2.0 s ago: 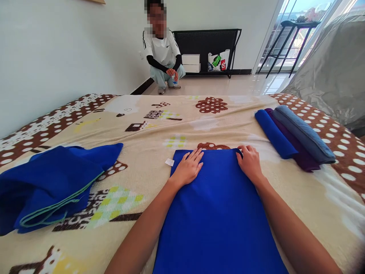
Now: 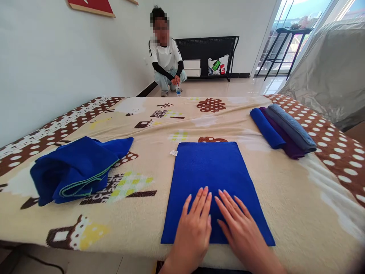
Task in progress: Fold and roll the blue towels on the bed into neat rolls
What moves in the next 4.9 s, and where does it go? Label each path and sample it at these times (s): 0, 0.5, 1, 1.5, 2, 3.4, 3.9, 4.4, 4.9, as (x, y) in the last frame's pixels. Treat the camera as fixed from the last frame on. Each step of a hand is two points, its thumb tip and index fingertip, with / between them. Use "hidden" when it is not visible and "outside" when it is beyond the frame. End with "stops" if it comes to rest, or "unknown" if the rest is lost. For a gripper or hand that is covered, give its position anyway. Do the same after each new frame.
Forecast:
left hand: (204, 216)/(212, 195) (164, 242)/(178, 226) (155, 237)/(166, 232) (155, 238)/(163, 234) (161, 229)/(166, 227) (197, 239)/(208, 231) (160, 241)/(171, 232) (159, 245)/(165, 240) (160, 237)/(164, 231)
right hand: (224, 219)/(217, 199) (264, 250)/(254, 227) (278, 251)/(267, 235) (282, 249)/(272, 239) (272, 234)/(270, 226) (232, 245)/(219, 233) (273, 250)/(265, 232) (278, 253)/(274, 248) unknown

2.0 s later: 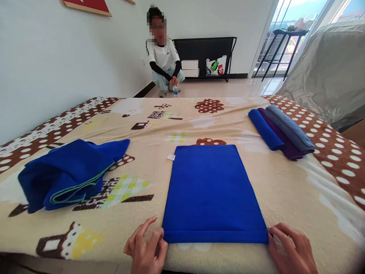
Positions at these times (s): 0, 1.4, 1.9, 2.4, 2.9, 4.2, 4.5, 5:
left hand: (158, 236)/(163, 234) (195, 246)/(206, 237) (156, 249)/(168, 239) (156, 254)/(162, 248) (157, 245)/(161, 238) (147, 250)/(157, 244) (155, 245)/(159, 243) (197, 241)/(207, 232)
right hand: (271, 238)/(269, 230) (231, 250)/(218, 238) (273, 255)/(265, 236) (278, 258)/(273, 252) unknown

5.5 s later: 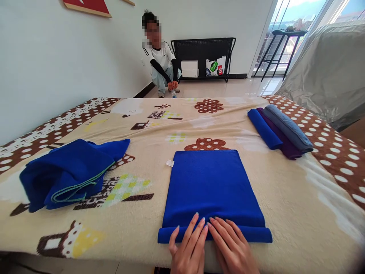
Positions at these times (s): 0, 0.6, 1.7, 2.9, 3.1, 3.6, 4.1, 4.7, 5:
left hand: (195, 241)/(205, 227) (197, 238)/(209, 220) (158, 238)/(168, 227) (152, 249)/(157, 240) (157, 236)/(161, 225) (199, 234)/(207, 219) (201, 234)/(210, 216) (166, 232)/(173, 213) (198, 231)/(207, 213)
right hand: (223, 243)/(211, 227) (231, 234)/(220, 217) (266, 236)/(260, 221) (277, 247)/(269, 235) (270, 237)/(264, 227) (229, 233)/(221, 216) (226, 231)/(217, 213) (260, 227)/(256, 207) (224, 228)/(215, 210)

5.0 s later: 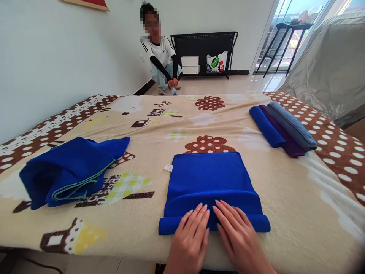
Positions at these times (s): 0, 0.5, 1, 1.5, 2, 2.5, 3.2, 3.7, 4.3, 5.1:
left hand: (199, 229)/(207, 212) (164, 228)/(169, 212) (161, 233)/(172, 221) (156, 234)/(163, 222) (205, 230)/(212, 213) (183, 224)/(191, 209) (191, 217)/(200, 202) (170, 215)/(172, 201) (178, 208)/(182, 191) (167, 217)/(179, 207)
right hand: (224, 226)/(216, 209) (257, 227)/(254, 206) (264, 229)/(256, 216) (270, 232)/(263, 220) (222, 229)/(215, 212) (238, 220)/(236, 204) (231, 217)/(226, 202) (252, 216)/(251, 196) (238, 208)/(237, 189) (259, 215)/(250, 204)

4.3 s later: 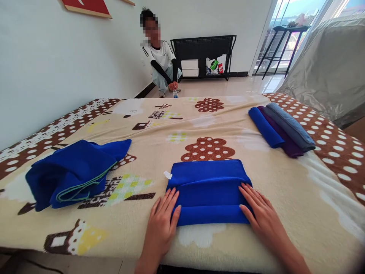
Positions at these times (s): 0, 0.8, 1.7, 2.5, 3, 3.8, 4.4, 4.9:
blue towel with white tag: (210, 193) (210, 190) (209, 203) (208, 202) (209, 201) (210, 202) (209, 200) (209, 197)
left hand: (179, 208)/(182, 192) (168, 217)/(179, 207) (172, 220)/(176, 207) (178, 215)/(181, 204) (178, 212)/(179, 200) (165, 195)/(167, 186) (173, 173)/(172, 176) (188, 181)/(196, 172)
right hand: (238, 208)/(237, 189) (258, 215)/(249, 204) (244, 220)/(244, 201) (243, 216)/(241, 202) (246, 209)/(245, 193) (252, 185)/(253, 180) (237, 169)/(242, 173) (230, 171)/(228, 162)

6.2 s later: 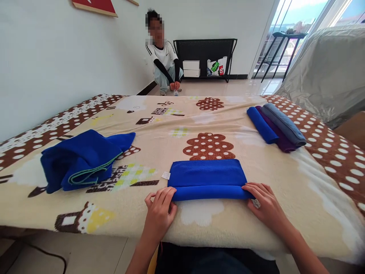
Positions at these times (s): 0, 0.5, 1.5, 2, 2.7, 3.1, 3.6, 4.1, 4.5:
blue towel with white tag: (209, 182) (208, 191) (206, 187) (206, 182) (206, 183) (206, 180) (202, 179) (208, 181) (265, 177)
left hand: (170, 201)/(178, 192) (165, 205)/(174, 198) (170, 206)/(177, 195) (167, 196)/(176, 186) (203, 192)/(206, 175) (179, 189)/(184, 174) (171, 185)/(176, 174) (171, 192)/(177, 178) (214, 225)/(217, 207)
right hand: (251, 198)/(242, 189) (252, 201)/(243, 193) (250, 202)/(243, 189) (248, 189)/(240, 181) (218, 192)/(213, 174) (235, 189)/(231, 172) (235, 186)/(230, 169) (251, 179)/(240, 166) (335, 169)/(293, 156)

